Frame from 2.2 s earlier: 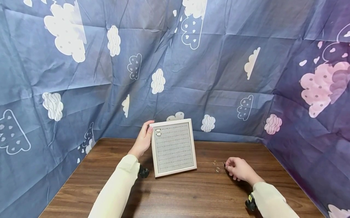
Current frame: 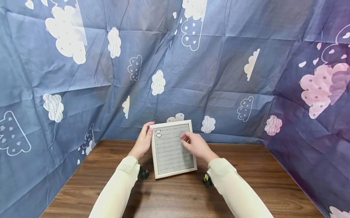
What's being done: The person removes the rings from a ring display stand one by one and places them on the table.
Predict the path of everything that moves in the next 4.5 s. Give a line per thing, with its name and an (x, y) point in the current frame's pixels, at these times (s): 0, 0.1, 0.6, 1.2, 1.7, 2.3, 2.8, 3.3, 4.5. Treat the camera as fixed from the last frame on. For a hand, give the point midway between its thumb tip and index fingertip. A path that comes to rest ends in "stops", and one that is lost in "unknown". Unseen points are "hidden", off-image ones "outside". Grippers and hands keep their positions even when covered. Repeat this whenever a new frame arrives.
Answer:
white and gold ring: (159, 136) (159, 136) (159, 136) (159, 136) (159, 137) (159, 136) (160, 136) (162, 137) (203, 144)
right hand: (187, 140) (183, 139) (168, 136) (165, 137) (165, 137) (166, 137) (167, 137) (170, 139) (210, 147)

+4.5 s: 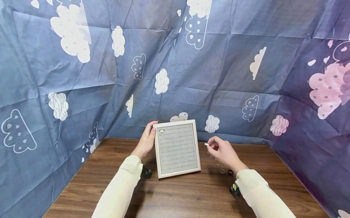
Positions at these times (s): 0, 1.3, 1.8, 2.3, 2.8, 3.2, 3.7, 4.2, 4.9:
white and gold ring: (207, 144) (219, 168) (222, 177) stops
right hand: (214, 147) (226, 170) (229, 178) (230, 182) (229, 182) (220, 169) (200, 151) (183, 140) (171, 135)

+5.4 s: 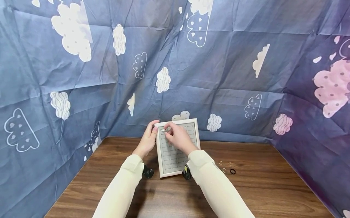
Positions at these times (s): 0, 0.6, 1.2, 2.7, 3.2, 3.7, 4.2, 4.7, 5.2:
white ring: (164, 130) (163, 131) (163, 131) (164, 130) (165, 130) (171, 133) (185, 135) (199, 144) (214, 152)
right hand: (170, 131) (169, 132) (169, 132) (169, 131) (170, 130) (176, 134) (190, 137) (205, 145) (220, 153)

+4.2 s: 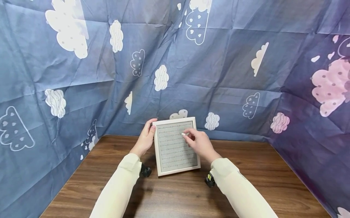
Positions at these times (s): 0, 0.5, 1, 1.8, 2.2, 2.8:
white ring: (183, 134) (197, 143) (212, 150) (227, 164) (232, 172) (233, 177)
right hand: (189, 135) (203, 144) (218, 152) (233, 165) (237, 174) (238, 179)

